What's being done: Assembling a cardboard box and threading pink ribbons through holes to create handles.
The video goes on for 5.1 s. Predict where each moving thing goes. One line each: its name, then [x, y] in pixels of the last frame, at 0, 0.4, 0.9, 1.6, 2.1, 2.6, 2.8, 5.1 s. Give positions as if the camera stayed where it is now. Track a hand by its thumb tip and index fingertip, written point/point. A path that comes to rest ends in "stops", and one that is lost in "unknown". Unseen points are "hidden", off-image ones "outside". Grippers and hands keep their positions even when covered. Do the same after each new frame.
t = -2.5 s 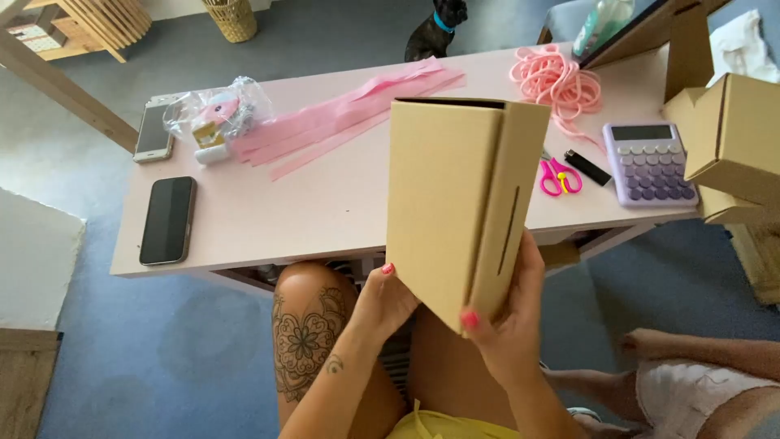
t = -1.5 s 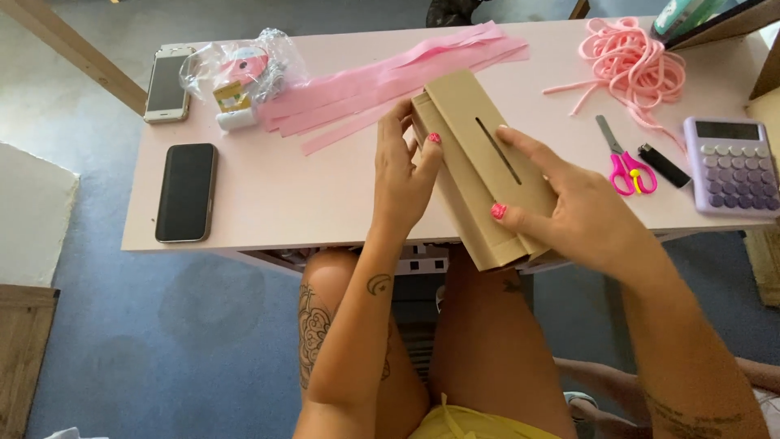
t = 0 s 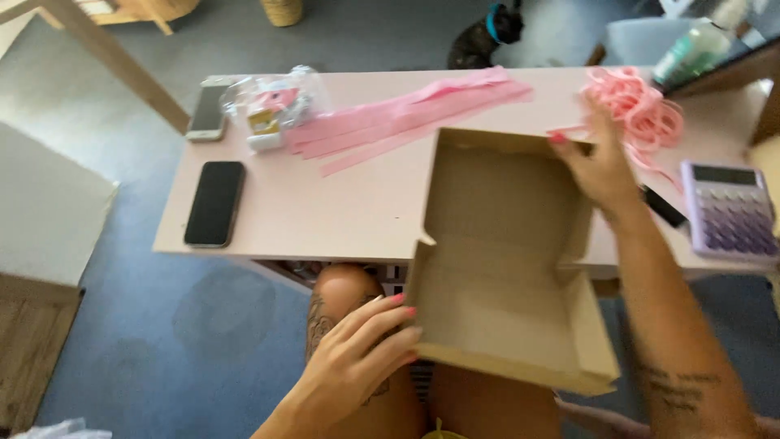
brown cardboard box: [509, 254] [529, 201] [533, 179] [533, 179] [533, 179] [538, 176] [533, 183] hidden
pink ribbon strip: [380, 146] [380, 146] [380, 146] [390, 290] outside [586, 252] [575, 251] hidden
left hand: [416, 353]/[415, 334] [440, 297]/[443, 266] [364, 192]/[343, 164] [364, 363]/[364, 418] [499, 419]/[503, 409] [501, 237]/[532, 214] [502, 250]/[509, 236] unknown
right hand: [555, 135]/[580, 97] [680, 208]/[691, 164] [723, 321]/[706, 278] [523, 424]/[514, 389] [499, 420]/[491, 403] [593, 264]/[583, 270] [585, 257]/[581, 250] outside

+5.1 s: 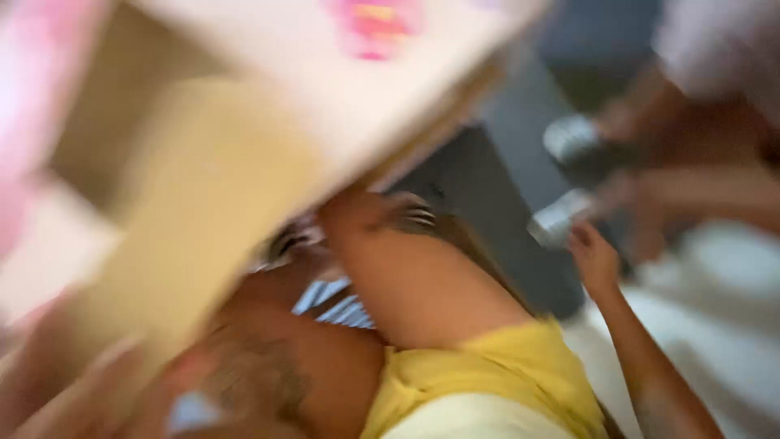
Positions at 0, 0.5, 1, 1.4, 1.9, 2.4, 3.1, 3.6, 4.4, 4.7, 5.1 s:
brown cardboard box: hidden [52, 227] [2, 220] outside [34, 231] [37, 236] [31, 237] [36, 231] [45, 237] [40, 245] [46, 244]
pink ribbon strip: hidden [224, 346] [55, 355] [17, 379] [80, 364] [49, 382] outside outside outside outside hidden
yellow seam ripper: hidden hidden hidden hidden hidden hidden [269, 273] [144, 332] [128, 348] [144, 325] [189, 295]
right hand: [565, 240]/[566, 233] [240, 345]/[254, 321] [40, 340]/[16, 345] [60, 343]/[36, 326] [490, 361]/[527, 371] [308, 126]/[295, 112] [225, 301]/[247, 270] [77, 374]/[124, 323] [53, 380]/[102, 338] [78, 348]/[112, 318] [131, 292]/[146, 292]

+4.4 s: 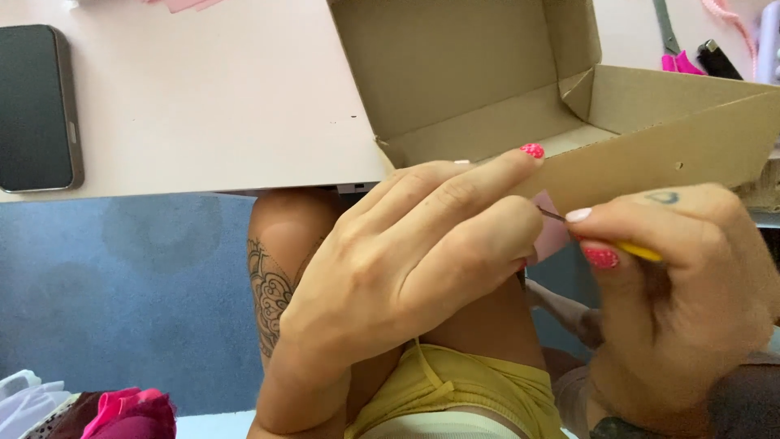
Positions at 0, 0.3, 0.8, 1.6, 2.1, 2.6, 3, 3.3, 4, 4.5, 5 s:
brown cardboard box: [530, 104] [514, 111] [504, 114] [479, 161] [472, 145] [445, 151] [420, 138] [419, 150] [403, 159] [398, 144] [408, 133]
pink ribbon strip: [547, 228] [546, 236] hidden hidden [437, 314] [390, 283] [373, 285] [379, 291] [378, 245] [389, 232] [438, 203]
yellow seam ripper: [615, 240] [610, 229] [599, 226] [454, 327] [452, 336] [680, 60] [654, 69] stops
left hand: [529, 223]/[522, 215] [521, 223]/[521, 216] [503, 216]/[538, 211] [437, 294]/[428, 294] [436, 299]/[435, 295] [379, 276]/[383, 296] [353, 274]/[356, 294] [349, 293]/[358, 302] [378, 334]/[353, 308] [403, 240]/[420, 229] [411, 257]/[402, 278]
right hand: [602, 230]/[584, 217] [587, 214]/[579, 206] [572, 193]/[583, 201] [447, 309]/[450, 321] [444, 327]/[443, 334] [643, 56]/[646, 72] [426, 263]/[398, 242] [373, 273]/[368, 273] [463, 159]/[453, 159] [434, 239]/[429, 164] [508, 83]/[507, 81]

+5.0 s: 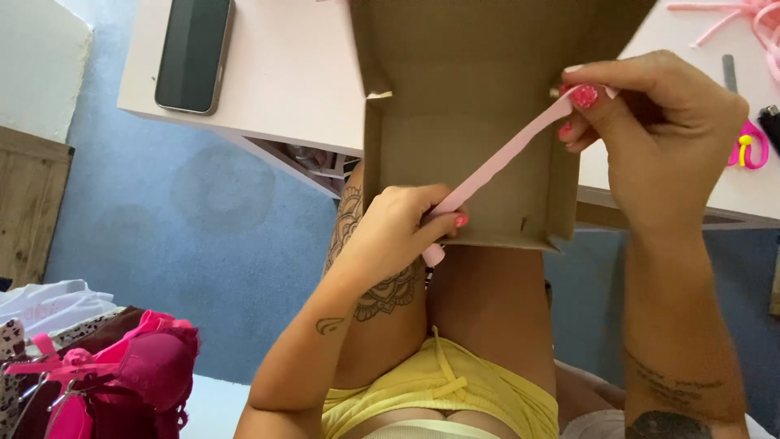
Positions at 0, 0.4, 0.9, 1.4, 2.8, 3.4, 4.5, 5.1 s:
brown cardboard box: [481, 110] [493, 124] [504, 101] [496, 103] [493, 104] [490, 108] [514, 117] [522, 118]
pink ribbon strip: [494, 167] [505, 164] [484, 172] [463, 189] [461, 192] [457, 196] [480, 200] [481, 199]
left hand: [458, 215]/[446, 231] [457, 235]/[429, 227] [482, 183]/[485, 202] [473, 192]/[469, 218] [448, 192]/[460, 186] [451, 201]/[463, 200] [447, 221]/[458, 196] [435, 200]/[449, 204]
right hand: [573, 75]/[573, 72] [645, 40]/[648, 39] [576, 111]/[575, 116] [488, 188]/[478, 194] [475, 193]/[492, 161] [462, 226]/[463, 190] [542, 153]/[544, 165] [561, 167]/[559, 179]

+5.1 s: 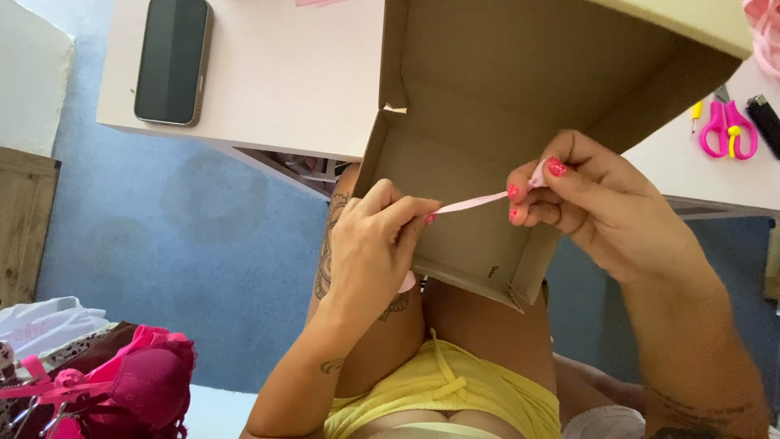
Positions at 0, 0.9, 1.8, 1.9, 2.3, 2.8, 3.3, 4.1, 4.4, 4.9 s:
brown cardboard box: [506, 122] [491, 141] [491, 133] [487, 123] [447, 99] [454, 95] [461, 76] [461, 76] [448, 80] [454, 83]
pink ribbon strip: [469, 204] [401, 207] [435, 240] [431, 257] [438, 286] [462, 323] [448, 273] [508, 289] [632, 239] [579, 223]
left hand: [422, 207]/[437, 210] [371, 228]/[377, 189] [399, 227]/[399, 252] [404, 218]/[403, 241] [402, 186]/[389, 200] [374, 216]/[430, 183] [491, 320]/[514, 324] [507, 334]/[477, 287] [582, 176]/[607, 138] [556, 157]/[576, 154]
right hand: [548, 169]/[547, 181] [609, 222]/[612, 187] [450, 340]/[466, 372] [450, 359]/[463, 389] [472, 414]/outside [516, 381]/[507, 412] [530, 398]/[531, 431] [580, 259]/[579, 251] [626, 223]/[655, 214] [577, 204]/[577, 201]

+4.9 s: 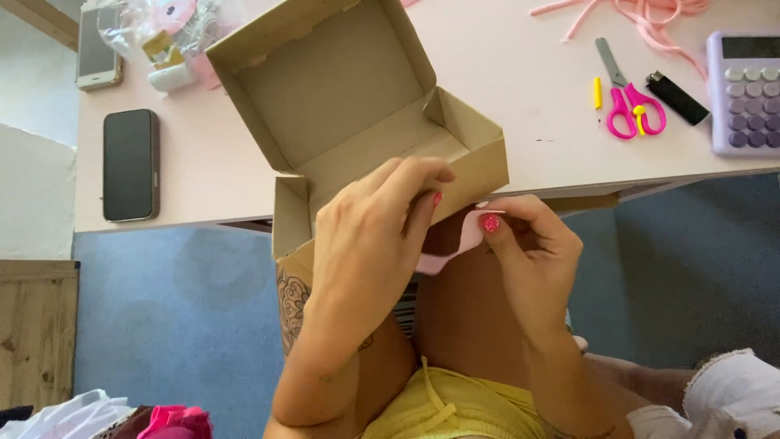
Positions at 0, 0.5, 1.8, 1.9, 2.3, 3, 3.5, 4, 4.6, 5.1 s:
brown cardboard box: [360, 134] [360, 145] [370, 155] [372, 155] [375, 158] [367, 160] [369, 159] [351, 159] [351, 164] [323, 176]
pink ribbon strip: [461, 241] [417, 237] [387, 222] [388, 222] [386, 224] [364, 235] [368, 238] [313, 271] [340, 308] [397, 209]
yellow seam ripper: [597, 99] [597, 99] [565, 250] [533, 254] [471, 253] [462, 245] [441, 248] [538, 131] [488, 134] [488, 134]
left hand: [428, 189]/[443, 183] [436, 214]/[430, 209] [407, 215]/[424, 220] [407, 222]/[427, 223] [416, 224]/[431, 218] [411, 235]/[428, 221] [445, 252]/[428, 228] [369, 263]/[378, 267] [358, 275]/[364, 276] [320, 295]/[347, 294]
right hand: [484, 217]/[485, 214] [447, 232]/[510, 218] [595, 257]/[617, 237] [563, 268]/[598, 251] [498, 269]/[527, 272] [498, 246]/[499, 258] [471, 266]/[501, 265] [552, 138]/[556, 133] [379, 268]/[374, 258] [453, 115]/[449, 119]

